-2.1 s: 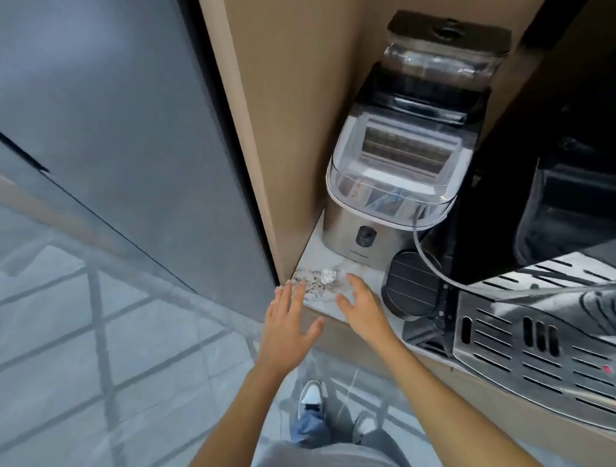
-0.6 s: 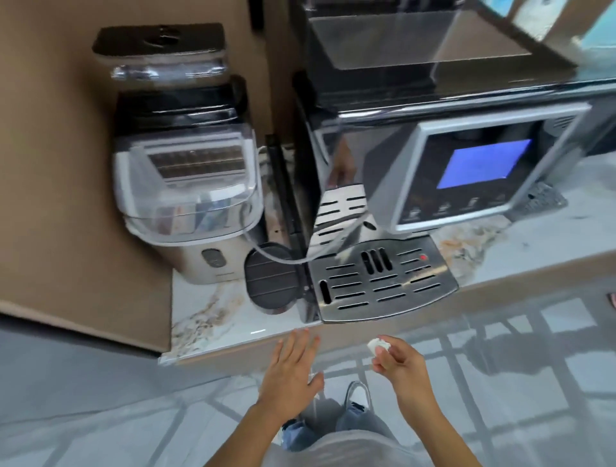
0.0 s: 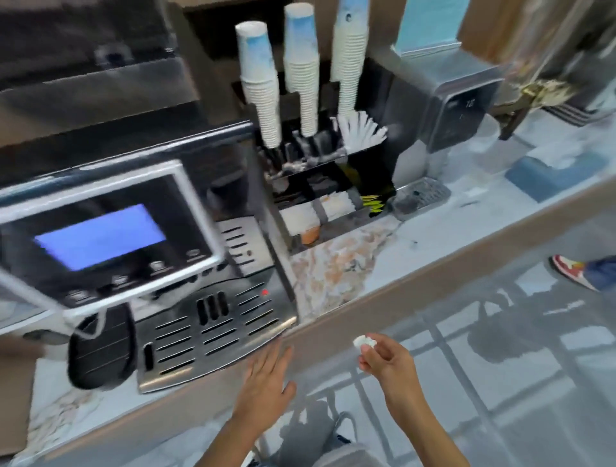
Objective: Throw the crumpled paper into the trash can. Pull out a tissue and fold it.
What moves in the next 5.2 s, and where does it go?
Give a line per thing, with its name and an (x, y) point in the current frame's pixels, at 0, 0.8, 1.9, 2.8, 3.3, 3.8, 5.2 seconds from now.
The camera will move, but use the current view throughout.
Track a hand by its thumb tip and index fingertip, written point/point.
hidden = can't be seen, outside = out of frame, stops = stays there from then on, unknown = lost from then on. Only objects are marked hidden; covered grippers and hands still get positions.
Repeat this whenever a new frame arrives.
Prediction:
crumpled white paper: (364, 343) (524, 269) (538, 121) hidden hidden hidden hidden
white tissue: (558, 154) (558, 154) (558, 154) (558, 154) (558, 154) (561, 145) (533, 209)
left hand: (293, 377)/(288, 341) (433, 295)/(430, 268) (512, 230)/(483, 211) (517, 220)/(483, 202) (519, 184)/(489, 185) (499, 206)/(473, 200) (513, 228)/(518, 223)
right hand: (365, 348)/(363, 340) (519, 274)/(518, 271) (531, 131)/(531, 127) (510, 110)/(506, 108) (586, 151)/(587, 146) (571, 132)/(589, 131) (534, 170)/(513, 164)

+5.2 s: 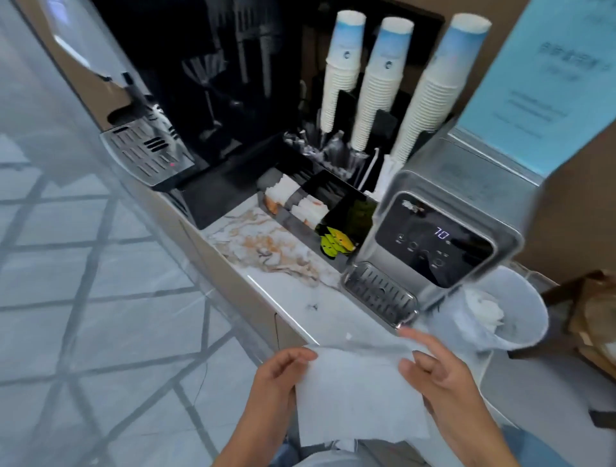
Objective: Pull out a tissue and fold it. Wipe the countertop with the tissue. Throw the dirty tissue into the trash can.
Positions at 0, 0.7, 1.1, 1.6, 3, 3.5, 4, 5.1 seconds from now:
white tissue: (358, 395) (311, 349) (308, 316) (298, 315) (284, 324) (285, 332) (301, 315) (521, 346)
left hand: (312, 366)/(316, 365) (277, 358)/(274, 362) (286, 331)/(284, 340) (275, 324)/(271, 326) (270, 333)/(282, 324) (266, 347)/(273, 337) (273, 315)/(284, 314) (483, 328)/(497, 344)
right hand: (397, 363)/(394, 331) (344, 322)/(345, 323) (327, 284)/(324, 282) (305, 324)/(307, 293) (278, 355)/(272, 337) (266, 363)/(258, 345) (277, 333)/(268, 310) (532, 347)/(532, 357)

